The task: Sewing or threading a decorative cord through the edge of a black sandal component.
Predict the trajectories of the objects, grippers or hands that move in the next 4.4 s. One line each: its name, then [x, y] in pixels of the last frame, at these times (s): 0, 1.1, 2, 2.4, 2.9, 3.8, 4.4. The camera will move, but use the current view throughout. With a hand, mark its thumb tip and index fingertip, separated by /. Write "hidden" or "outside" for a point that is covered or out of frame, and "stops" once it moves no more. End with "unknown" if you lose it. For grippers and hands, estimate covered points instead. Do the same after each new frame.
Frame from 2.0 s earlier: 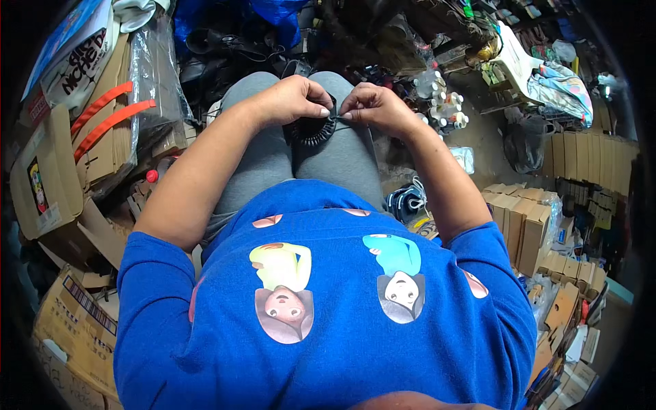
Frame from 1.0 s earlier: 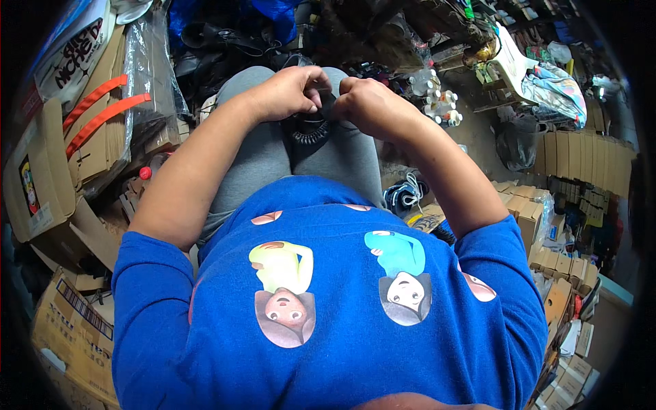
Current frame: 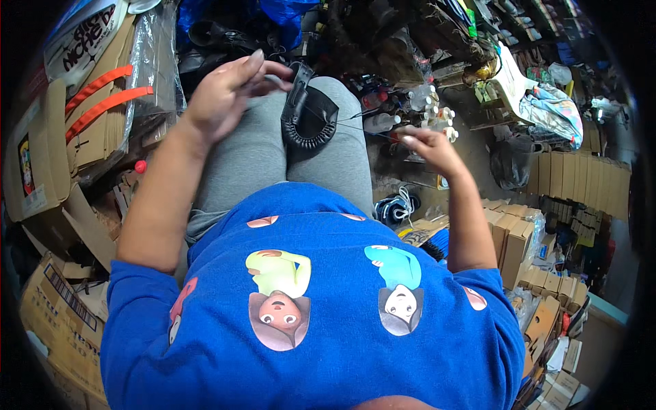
black leather sandal upper: [310, 115] [296, 115] [239, 74] [296, 83] [299, 85] [289, 91] [293, 94]
thin black cord: [348, 119] [288, 109] [292, 123] [324, 130] [329, 121] [324, 132] [326, 139]
left hand: [255, 50]/[257, 84] [283, 81]/[265, 75] [201, 51]/[189, 56] [253, 63]/[246, 53] [249, 74]/[265, 64] [241, 121]/[251, 111] [299, 142]/[296, 123]
right hand: [404, 140]/[400, 133] [319, 122]/[329, 113] [268, 105]/[285, 108] [319, 113]/[326, 117] [321, 101]/[321, 107] [319, 110]/[322, 110] [307, 105]/[317, 105]

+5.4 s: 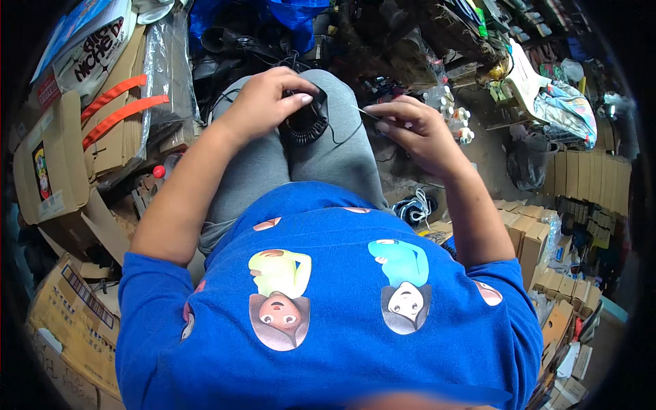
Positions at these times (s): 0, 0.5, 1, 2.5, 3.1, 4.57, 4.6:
metal needle: [366, 113] [339, 115] [342, 120] [337, 112] [321, 110] hidden hidden
left hand: [306, 98]/[308, 88] [319, 107]/[329, 104] [316, 109]/[330, 106] [321, 115]/[334, 105] [278, 104]/[297, 95] [290, 118]/[302, 113] [290, 118]/[302, 113]
right hand: [379, 128]/[369, 113] [358, 117]/[348, 111] [355, 128]/[346, 118] [358, 118]/[342, 113] [352, 134]/[338, 120] [358, 125]/[335, 118] [357, 125]/[335, 118]

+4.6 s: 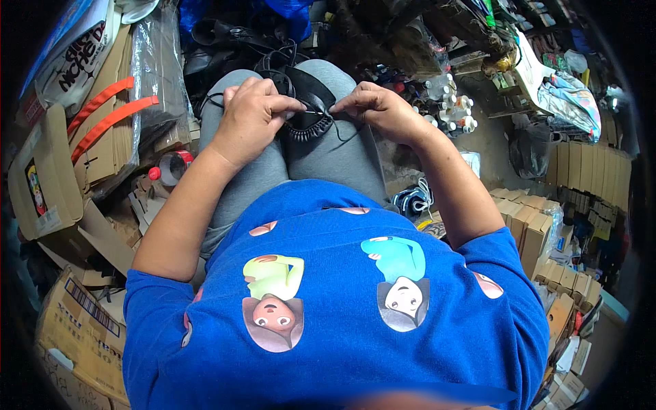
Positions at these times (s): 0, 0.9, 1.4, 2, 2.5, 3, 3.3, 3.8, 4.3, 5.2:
black leather sandal upper: [310, 105] [310, 104] [315, 106] [318, 101] [319, 103] [307, 106] [300, 103] [300, 103] [300, 103] [305, 120]
thin black cord: [342, 139] [338, 131] [338, 136] [342, 119] [347, 122] [329, 114] [335, 99] [336, 106] [346, 118] [348, 126]
metal needle: hidden hidden hidden hidden hidden hidden [415, 73] [382, 104] [365, 105] [331, 110]
left hand: [286, 114]/[297, 108] [295, 122]/[300, 112] [313, 122]/[309, 114] [305, 113]/[305, 110] [308, 112]/[304, 106] [260, 130]/[275, 123] [211, 117]/[214, 115] [186, 124]/[190, 113] [36, 156]/[34, 146] [319, 111]/[323, 103]
right hand: [356, 118]/[333, 111] [343, 121]/[331, 108] [330, 113]/[330, 108] [357, 131]/[363, 124] [363, 97]/[363, 90] [356, 115]/[349, 111] [426, 76]/[419, 76] [398, 113]/[399, 109] [459, 149]/[459, 144] [341, 112]/[336, 105]

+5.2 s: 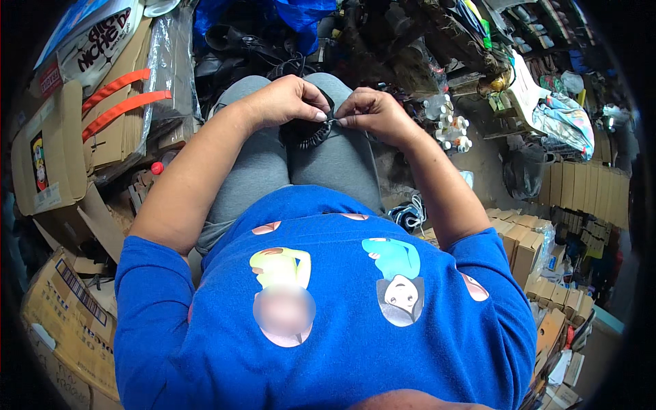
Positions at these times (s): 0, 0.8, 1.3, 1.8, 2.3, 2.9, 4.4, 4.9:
black leather sandal upper: [309, 128] [306, 131] [310, 125] [306, 134] [309, 113] [309, 113] [314, 129] [312, 126]
thin black cord: [348, 137] hidden hidden hidden [346, 113] [353, 129] [353, 135] [347, 131]
metal needle: [333, 121] [330, 123] [316, 101] hidden hidden [241, 89] hidden hidden
left hand: [322, 121]/[326, 114] [305, 125]/[331, 120] [312, 115]/[324, 104] [312, 122]/[318, 112] [242, 142]/[233, 137] [230, 41]/[230, 67] [324, 114]/[323, 106] [323, 114]/[329, 110]
right hand: [342, 124]/[338, 117] [343, 130]/[333, 126] [351, 125]/[336, 123] [334, 129]/[326, 121] [489, 99]/[470, 89] [410, 166]/[408, 181] [371, 135]/[367, 126] [361, 129]/[349, 120]

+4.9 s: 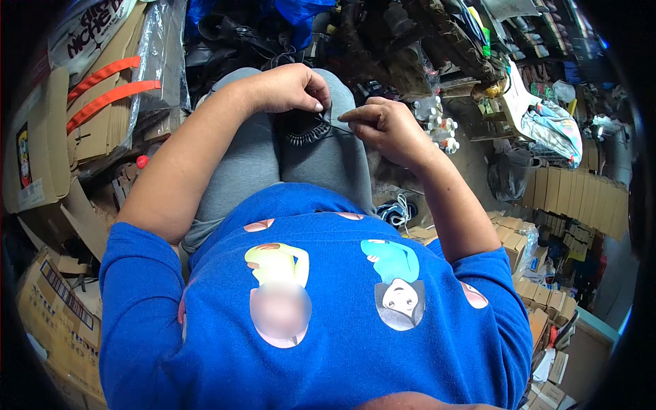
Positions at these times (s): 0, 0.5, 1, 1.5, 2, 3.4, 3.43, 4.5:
black leather sandal upper: [305, 123] [305, 122] [311, 121] [310, 116] [309, 112] [310, 107] stops
thin black cord: [342, 130] [337, 127] [336, 128] [335, 130] [334, 131] [337, 122] [336, 122] [330, 122]
metal needle: [339, 121] [327, 119] [333, 117] [322, 112] hidden hidden hidden hidden
left hand: [319, 111]/[324, 107] [318, 109]/[325, 107] [321, 113]/[332, 109] [300, 97]/[321, 90] [285, 123]/[294, 114] [288, 117]/[298, 113] [288, 117]/[298, 113] [295, 124]/[301, 117]
right hand: [357, 129]/[344, 119] [350, 130]/[339, 119] [353, 123]/[343, 115] [342, 128]/[336, 116] [346, 144]/[332, 124] [349, 124]/[332, 117] [349, 123]/[332, 116] [340, 132]/[327, 118]

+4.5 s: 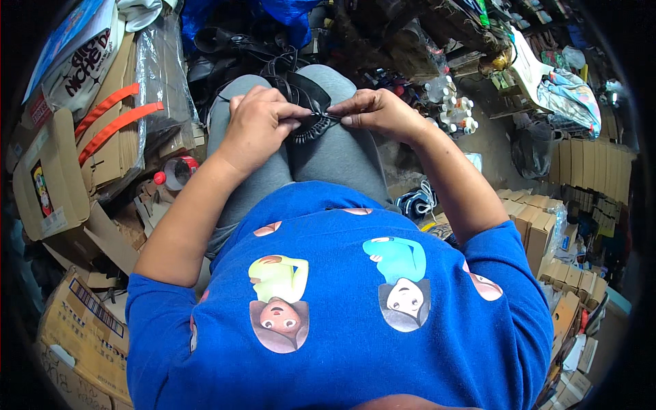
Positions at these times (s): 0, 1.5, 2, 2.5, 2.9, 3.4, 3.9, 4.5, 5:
black leather sandal upper: [310, 105] [312, 110] [316, 101] [312, 112] [305, 112] [301, 110] [301, 110] [301, 110] [306, 125]
thin black cord: [333, 118] [347, 127] [357, 132] [339, 131] [317, 122] [307, 119] [333, 117] [349, 116] [348, 119]
metal needle: [317, 114] hidden hidden hidden hidden [424, 64] hidden hidden [335, 106]
left hand: [298, 124]/[302, 117] [310, 121]/[307, 118] [336, 126]/[308, 124] [310, 121]/[310, 118] [273, 132]/[282, 126] [111, 131]/[120, 129] [124, 172]/[122, 165] [162, 149]/[164, 117] [319, 111]/[319, 102]
right hand: [345, 126]/[330, 114] [367, 132]/[367, 127] [375, 131]/[379, 130] [351, 117]/[351, 115] [353, 119]/[347, 117] [441, 63]/[430, 62] [429, 123]/[426, 115] [448, 159]/[438, 150] [347, 108]/[342, 101]

